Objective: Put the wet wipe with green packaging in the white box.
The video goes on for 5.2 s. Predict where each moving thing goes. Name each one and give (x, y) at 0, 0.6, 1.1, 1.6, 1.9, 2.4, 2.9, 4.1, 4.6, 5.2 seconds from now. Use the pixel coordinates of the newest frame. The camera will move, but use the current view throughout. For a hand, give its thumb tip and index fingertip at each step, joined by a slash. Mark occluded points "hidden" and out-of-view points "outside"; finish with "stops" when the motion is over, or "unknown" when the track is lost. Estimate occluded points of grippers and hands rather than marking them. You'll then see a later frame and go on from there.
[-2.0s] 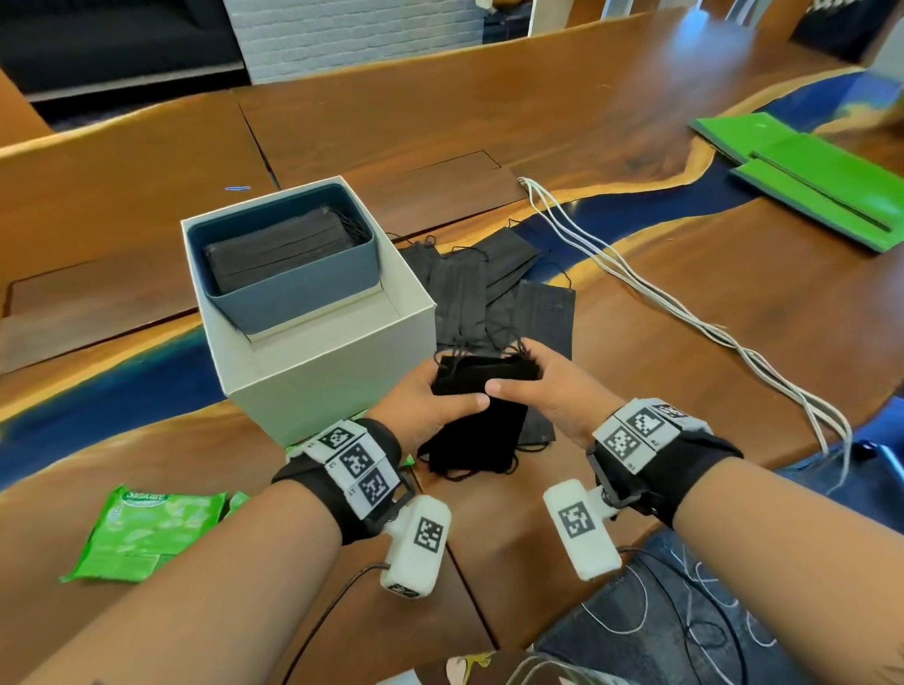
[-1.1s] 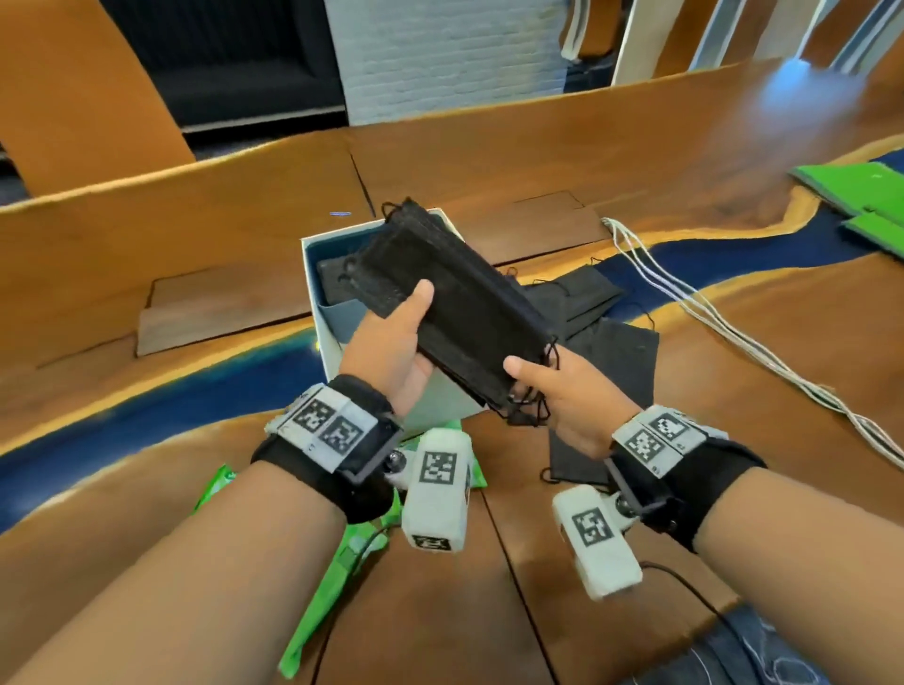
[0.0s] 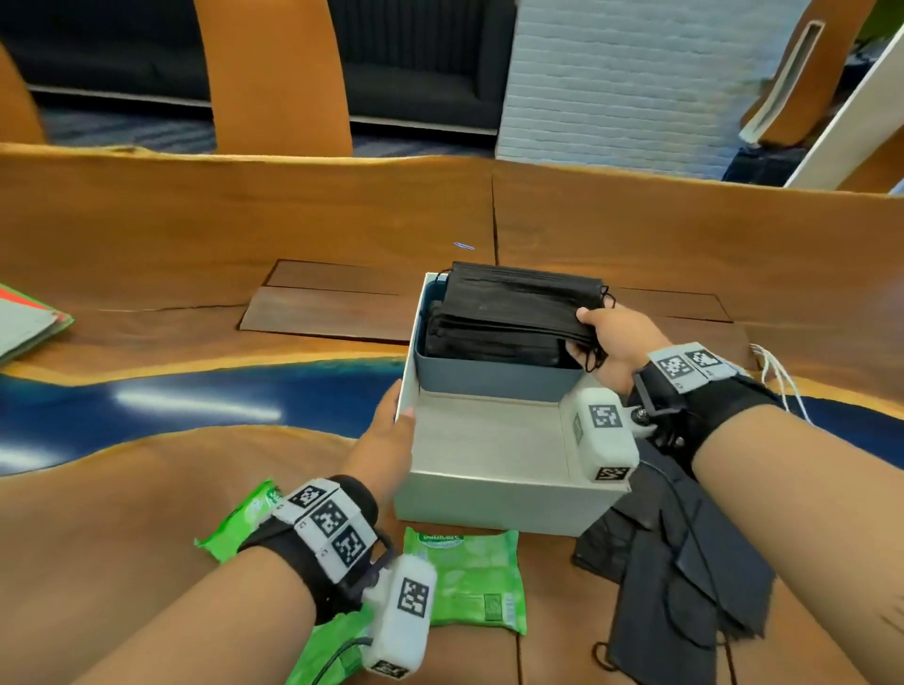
stack of black face masks: (520, 301) (492, 330) (487, 330) (486, 328) (488, 330) (496, 335) stops
stack of black face masks: hidden hidden hidden hidden hidden (670, 626) (670, 626) (645, 619) (635, 582) (684, 578)
left hand: (408, 402)/(404, 374) (407, 397)/(405, 376) (406, 399)/(404, 375) (407, 401)/(405, 376) (408, 401)/(406, 375) (432, 407)/(413, 385) (656, 563)/(646, 567) (662, 618)/(648, 595) (621, 574)/(646, 543) (664, 551)/(680, 537)
right hand: (579, 313)/(582, 298) (541, 319)/(560, 304) (504, 392)/(484, 343) (514, 366)/(495, 328) (522, 350)/(515, 311) (721, 478)/(720, 471) (759, 628)/(776, 640) (790, 628)/(786, 610) (756, 628)/(730, 564) (675, 634)/(653, 589)

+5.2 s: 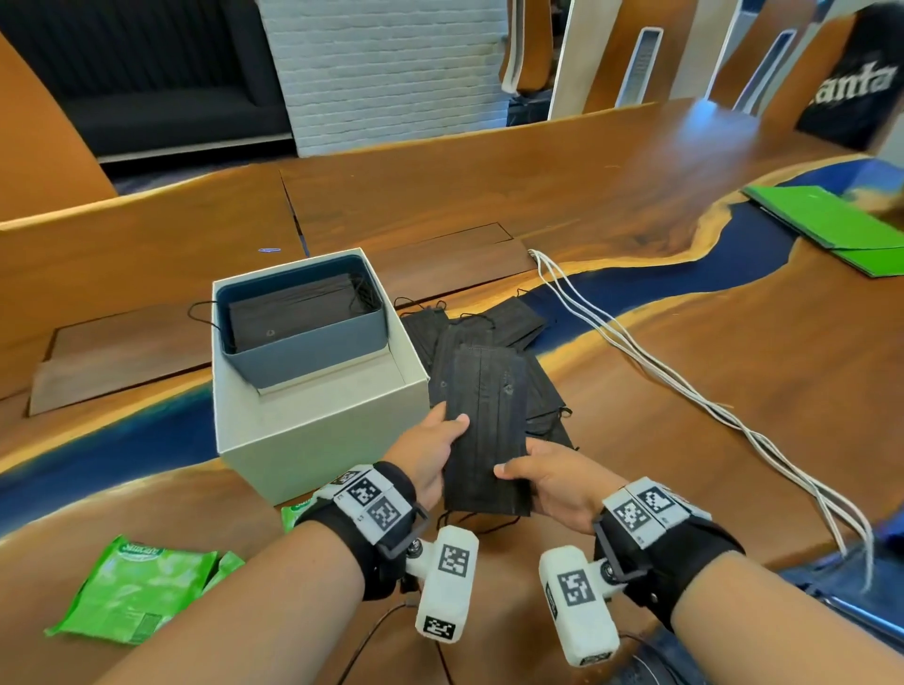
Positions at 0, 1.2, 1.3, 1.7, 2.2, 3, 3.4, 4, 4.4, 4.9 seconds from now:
stack of black face masks: (487, 428) (368, 365) (368, 363) (404, 357) (393, 369) (386, 371) (442, 410) (466, 428) (474, 409) (494, 410)
black face masks: hidden (520, 387) (520, 387) (546, 419) (520, 446) (507, 450) (556, 431) (592, 352) (498, 378) hidden
left hand: (467, 416)/(480, 403) (353, 346)/(369, 330) (354, 342)/(370, 328) (389, 337)/(403, 327) (374, 346)/(388, 338) (377, 351)/(391, 338) (428, 380)/(446, 372) (444, 397)/(469, 402) (429, 362)/(474, 371) (476, 427)/(489, 395)
right hand: (491, 468)/(476, 448) (528, 400)/(544, 400) (535, 395)/(546, 401) (583, 434)/(577, 426) (555, 433)/(546, 435) (536, 444)/(545, 427) (586, 417)/(578, 420) (621, 387)/(608, 366) (534, 412)/(522, 397) (506, 441)/(492, 400)

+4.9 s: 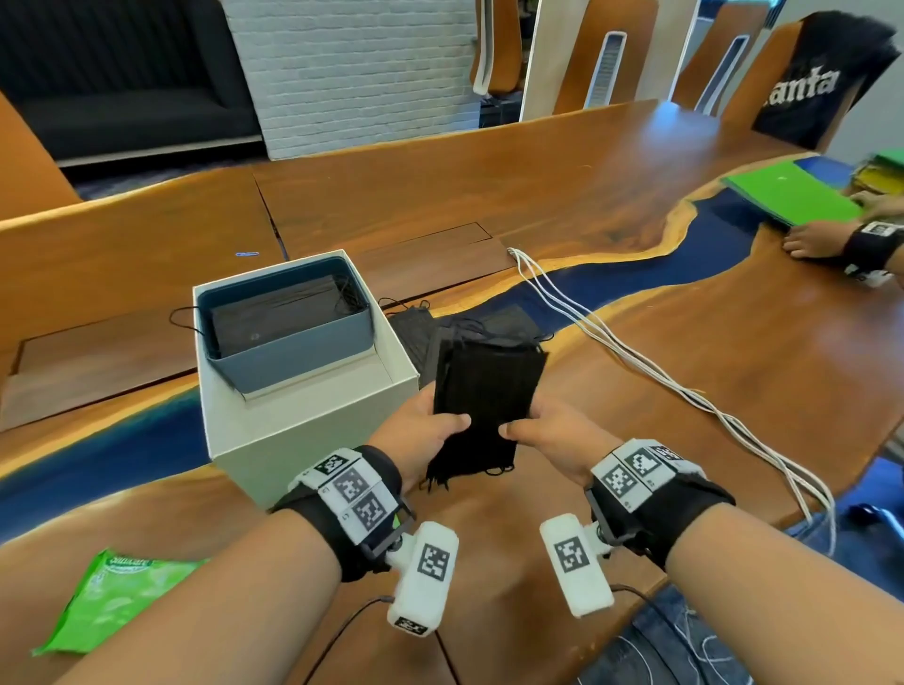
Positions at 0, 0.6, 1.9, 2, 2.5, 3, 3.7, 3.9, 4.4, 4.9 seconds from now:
stack of black face masks: (483, 403) (474, 459) (330, 327) (322, 317) (294, 290) (279, 313) (272, 314) (274, 316) (261, 312) (279, 309)
left hand: (466, 420)/(478, 388) (490, 478)/(493, 452) (328, 339)/(325, 346) (295, 344)/(282, 333) (222, 380)/(197, 372) (214, 395)/(204, 392) (212, 379)/(209, 376) (210, 382)/(208, 380) (212, 392)/(201, 385) (211, 394)/(202, 386)
right hand: (496, 432)/(481, 394) (487, 475)/(482, 419) (406, 341)/(390, 328) (398, 331)/(386, 321) (361, 282)/(353, 282) (321, 294)/(338, 278) (316, 357)/(266, 318) (309, 343)/(260, 316) (288, 325)/(273, 283) (482, 371)/(488, 372)

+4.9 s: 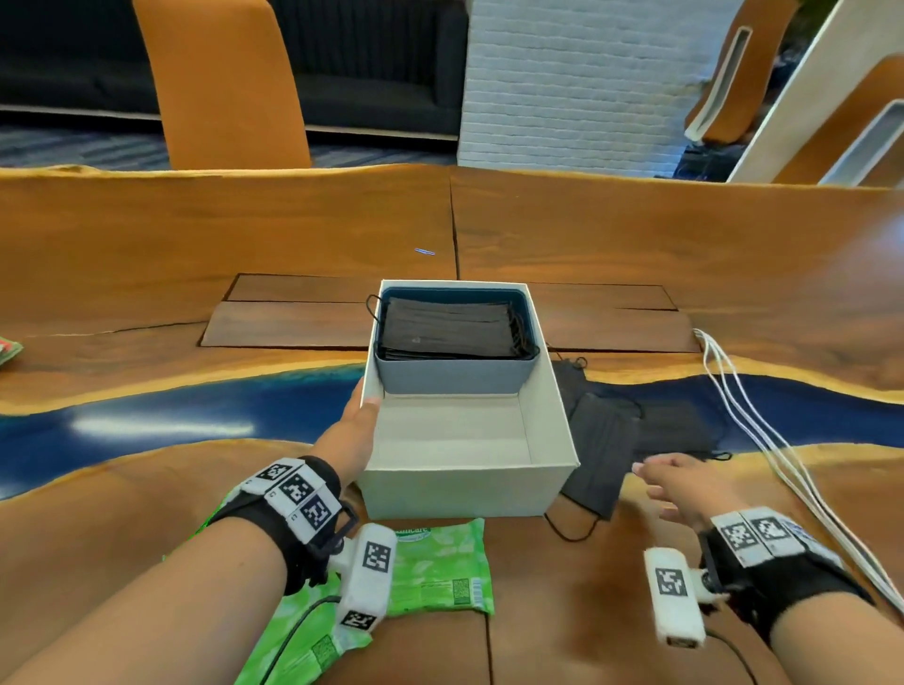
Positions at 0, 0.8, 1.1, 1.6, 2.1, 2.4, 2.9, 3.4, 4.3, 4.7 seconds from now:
stack of black face masks: (600, 452) (611, 454) (668, 471) (694, 517) (633, 471) (575, 417) (554, 420) (546, 407) stops
black face masks: (670, 428) (670, 428) (670, 428) (670, 428) (670, 428) (670, 428) (659, 429) (663, 453) (687, 412) (623, 371)
left hand: (367, 392)/(360, 376) (368, 390)/(359, 387) (403, 380)/(378, 350) (629, 485)/(630, 475) (627, 475)/(629, 453) (564, 418)/(574, 386) (535, 417)/(551, 391) (525, 410)/(549, 378) (530, 404)/(551, 379) (523, 381)/(551, 385)
right hand: (635, 471)/(642, 475) (613, 488)/(616, 494) (677, 506)/(687, 510) (729, 565)/(749, 567) (707, 523)/(714, 537) (692, 483)/(695, 486) (609, 482)/(614, 416) (645, 466)/(624, 435) (694, 433)/(687, 425) (638, 395)/(609, 367)

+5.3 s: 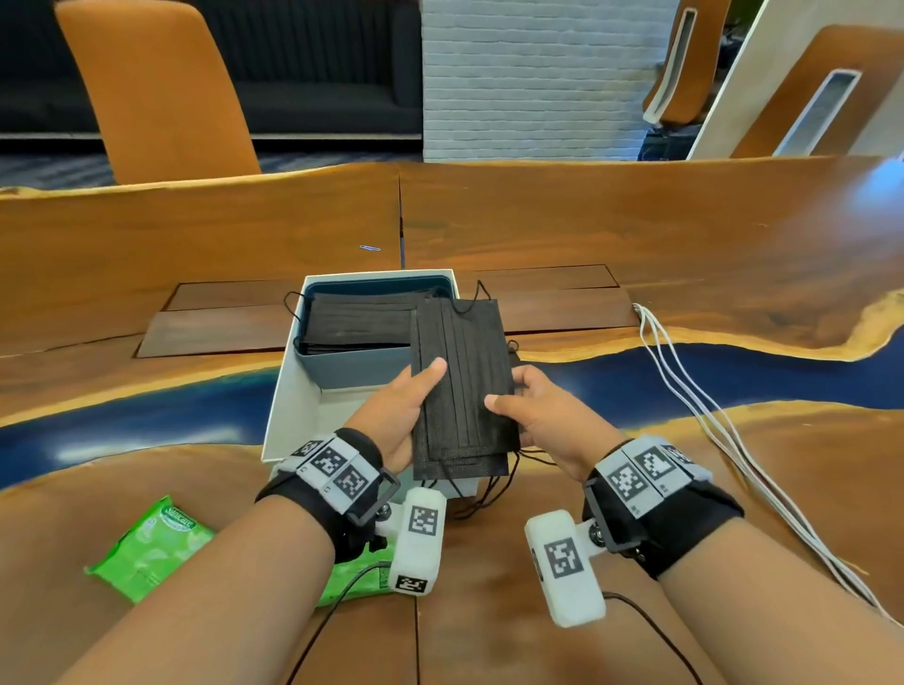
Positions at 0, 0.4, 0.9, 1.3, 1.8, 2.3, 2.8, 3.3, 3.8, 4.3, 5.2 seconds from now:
stack of black face masks: (462, 387) (508, 427) (516, 535) (502, 537) (411, 438) (346, 406) (376, 367) (388, 312) (378, 313) (360, 319) (376, 319)
left hand: (445, 363)/(465, 363) (504, 441)/(507, 407) (517, 585)/(521, 536) (501, 549)/(501, 520) (395, 412)/(394, 407) (334, 405)/(338, 405) (292, 377)/(283, 364) (278, 392)/(281, 376) (280, 398)/(292, 376) (278, 394)/(287, 370) (280, 395)/(294, 374)
right hand: (485, 393)/(488, 377) (523, 453)/(511, 424) (495, 582)/(488, 537) (490, 589)/(488, 546) (462, 478)/(466, 446) (413, 416)/(410, 399) (452, 393)/(441, 368) (446, 310)/(431, 302) (419, 292)/(420, 291) (358, 330)/(350, 294) (381, 294)/(387, 265)

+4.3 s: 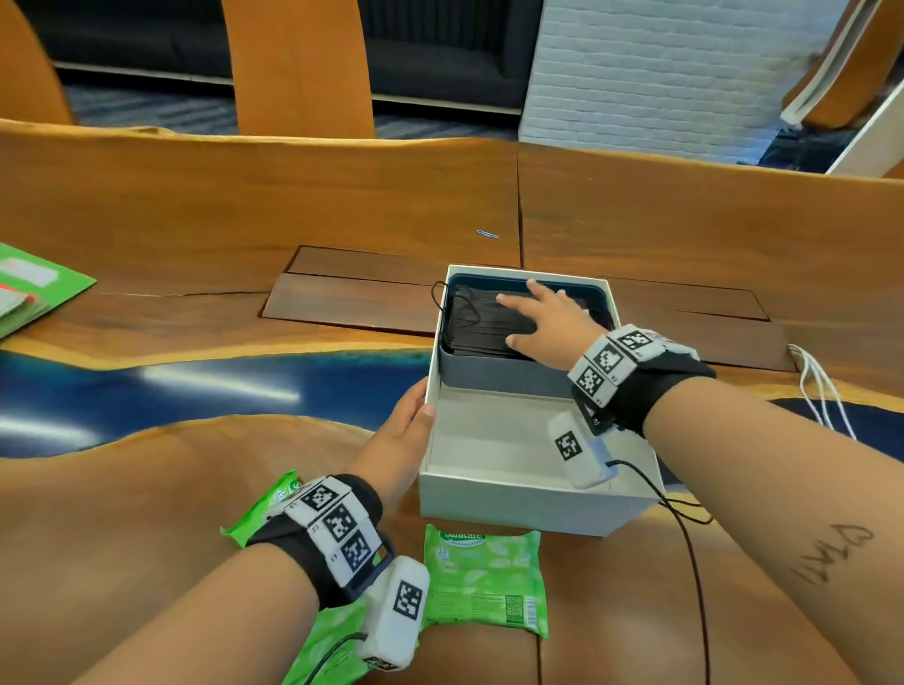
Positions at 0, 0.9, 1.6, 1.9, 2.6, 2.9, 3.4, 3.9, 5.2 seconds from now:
stack of black face masks: (506, 322) (524, 325) stops
stack of black face masks: (673, 447) (673, 447) (673, 447) (673, 447) (659, 424) (662, 425) (679, 448) (683, 451) (658, 634)
left hand: (432, 397)/(443, 372) (432, 398)/(441, 374) (628, 419)/(650, 394) (740, 548)/(739, 521) (668, 477)/(617, 463) (659, 476)/(625, 470) (666, 485)/(626, 474) (676, 472)/(641, 487) (648, 648)/(643, 579)
right hand: (506, 335)/(499, 293) (555, 306)/(559, 271) (810, 524)/(802, 526) (795, 556)/(797, 556) (695, 464)/(699, 457) (695, 479)/(718, 488) (718, 487)/(730, 483) (723, 486)/(735, 488) (669, 649)/(658, 589)

